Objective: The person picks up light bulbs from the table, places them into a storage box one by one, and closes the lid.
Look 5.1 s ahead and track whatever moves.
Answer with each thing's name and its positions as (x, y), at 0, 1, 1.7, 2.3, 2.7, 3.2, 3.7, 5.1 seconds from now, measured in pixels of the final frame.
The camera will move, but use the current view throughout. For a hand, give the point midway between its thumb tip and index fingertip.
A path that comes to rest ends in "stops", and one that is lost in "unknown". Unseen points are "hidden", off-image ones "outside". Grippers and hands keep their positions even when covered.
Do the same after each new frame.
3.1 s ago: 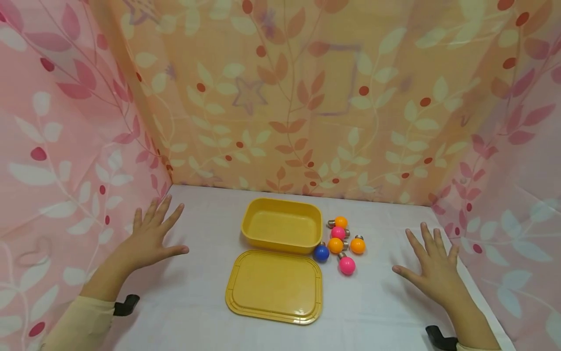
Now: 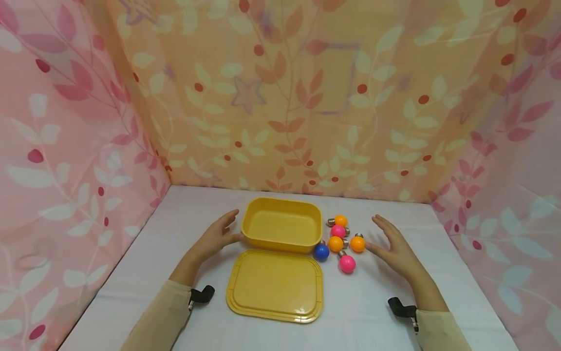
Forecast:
orange light bulb: (358, 244) (358, 244) (357, 243) (358, 242) (360, 240) (361, 233) (351, 220) (295, 199)
right hand: (369, 232) (362, 241) (359, 245) (360, 244) (361, 242) (362, 235) (353, 222) (299, 198)

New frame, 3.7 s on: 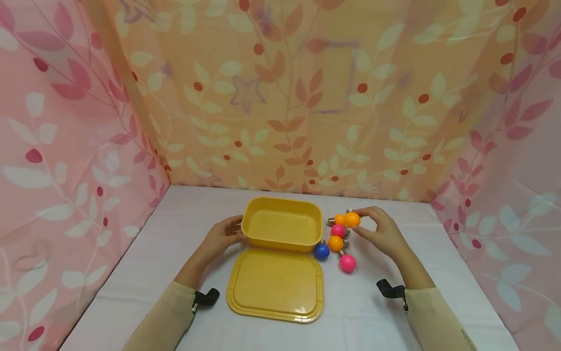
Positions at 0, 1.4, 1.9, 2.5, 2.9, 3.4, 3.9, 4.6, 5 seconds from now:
orange light bulb: (352, 219) (297, 199) (278, 202) (260, 212) (258, 219) (269, 217) stops
right hand: (353, 221) (299, 197) (282, 202) (267, 212) (264, 217) (267, 211) (279, 207) (306, 225) (317, 236)

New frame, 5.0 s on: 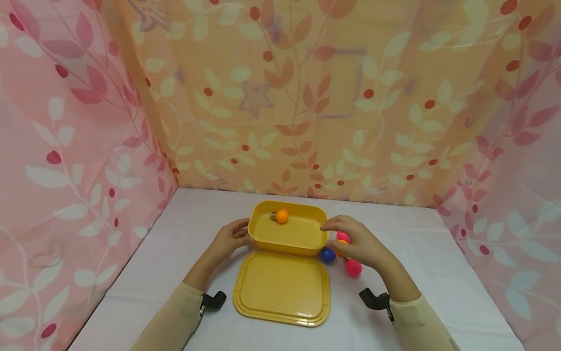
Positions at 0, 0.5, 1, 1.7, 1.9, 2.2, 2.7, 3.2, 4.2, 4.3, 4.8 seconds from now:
orange light bulb: (342, 247) (342, 247) (342, 247) (342, 247) (342, 247) (341, 246) (342, 247) (343, 245) (345, 225) (344, 222) (330, 210)
right hand: (324, 239) (337, 245) (350, 241) (351, 247) (350, 248) (350, 251) (350, 251) (351, 248) (355, 228) (354, 225) (339, 210)

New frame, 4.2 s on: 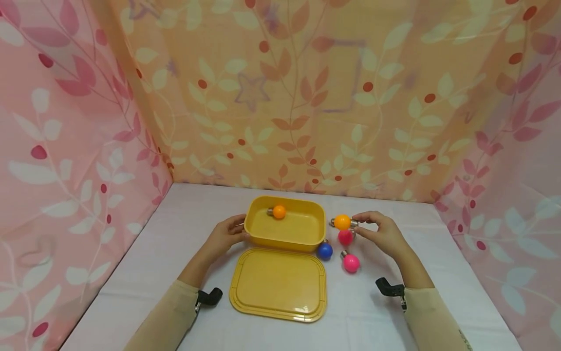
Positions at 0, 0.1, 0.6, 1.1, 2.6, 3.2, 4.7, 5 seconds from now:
orange light bulb: (343, 222) (342, 220) (327, 207) (309, 202) (274, 213) (271, 222) (276, 223) (276, 223)
right hand: (352, 225) (351, 222) (337, 206) (317, 201) (278, 209) (277, 216) (291, 212) (300, 215)

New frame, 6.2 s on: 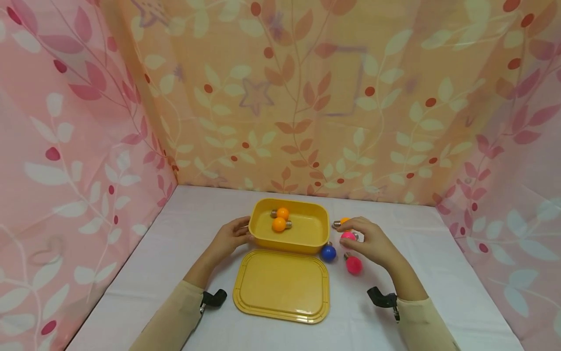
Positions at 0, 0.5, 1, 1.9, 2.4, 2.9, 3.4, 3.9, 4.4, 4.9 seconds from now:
pink light bulb: (353, 264) (353, 264) (353, 264) (353, 264) (353, 264) (353, 259) (353, 252) (351, 240) (347, 224) (334, 209)
right hand: (338, 238) (352, 243) (356, 254) (354, 265) (353, 265) (355, 261) (354, 254) (353, 242) (347, 226) (333, 211)

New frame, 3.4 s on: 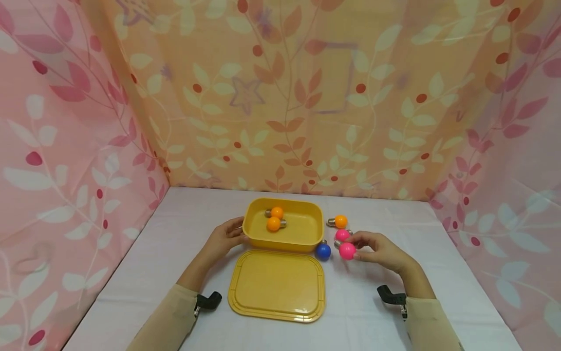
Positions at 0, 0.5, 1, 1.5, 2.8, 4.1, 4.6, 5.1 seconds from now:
pink light bulb: (347, 251) (345, 238) (340, 222) (327, 207) (297, 205) (297, 221) (302, 219) (302, 219)
right hand: (349, 252) (347, 240) (341, 224) (327, 210) (295, 207) (294, 212) (304, 210) (316, 217)

